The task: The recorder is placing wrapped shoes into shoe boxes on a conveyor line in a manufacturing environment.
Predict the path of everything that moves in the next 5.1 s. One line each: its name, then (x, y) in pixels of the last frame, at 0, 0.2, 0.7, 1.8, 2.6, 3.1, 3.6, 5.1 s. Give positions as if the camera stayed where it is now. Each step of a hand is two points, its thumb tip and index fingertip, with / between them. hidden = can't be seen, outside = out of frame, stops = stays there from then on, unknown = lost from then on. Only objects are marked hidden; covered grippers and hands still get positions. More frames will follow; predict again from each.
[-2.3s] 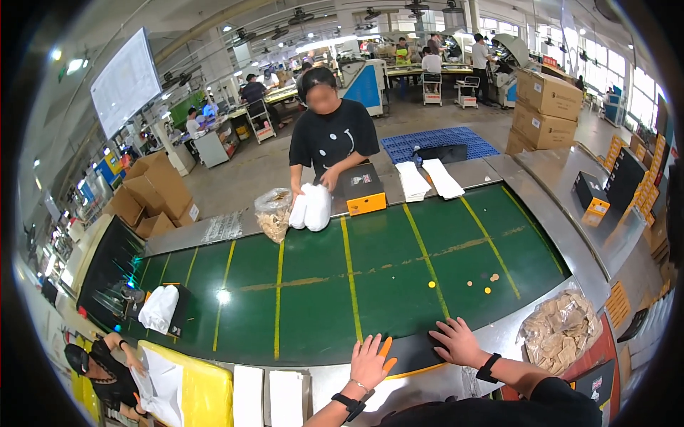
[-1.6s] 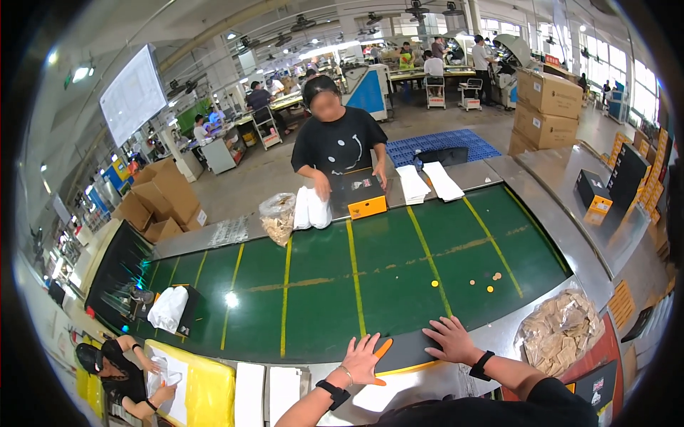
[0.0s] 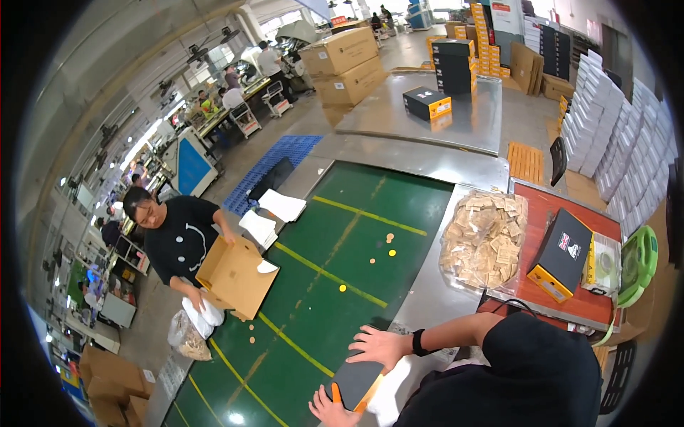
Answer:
black and orange shoe box: (358, 381) (358, 381) (369, 361) (370, 368) (572, 243) (578, 249) (576, 243) hidden
left hand: (364, 405)/(336, 385) (365, 400)/(339, 383) (367, 396)/(340, 377) (369, 407)/(338, 391) (376, 411)/(370, 399) (369, 407)/(365, 395) (391, 395)/(386, 386) (422, 419)/(413, 415)
right hand: (386, 372)/(351, 361) (384, 373)/(351, 358) (380, 318)/(378, 327) (375, 327)/(374, 335) (546, 264)/(558, 268) (535, 272)/(557, 277) (558, 257)/(558, 265) (424, 354)/(405, 354)

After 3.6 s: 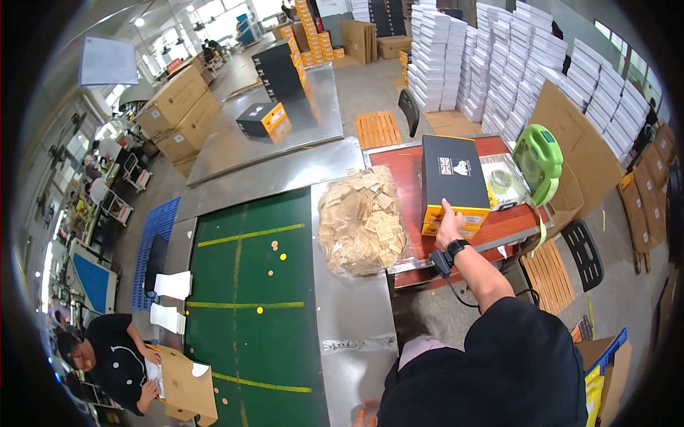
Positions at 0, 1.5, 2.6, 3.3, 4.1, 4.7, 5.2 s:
left hand: (372, 402)/(362, 396) (416, 403)/(406, 404) outside outside outside outside outside
right hand: (441, 201)/(446, 208) (371, 353)/(355, 362) (325, 409)/(311, 406) (333, 426)/outside outside outside outside

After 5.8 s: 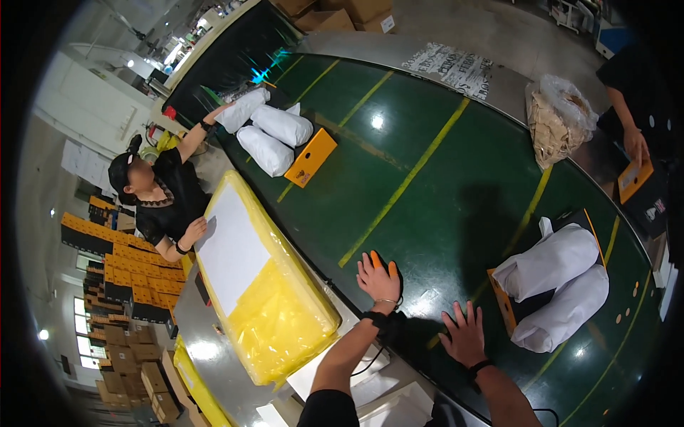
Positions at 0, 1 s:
left hand: (393, 268)/(376, 256) (332, 178)/(321, 166)

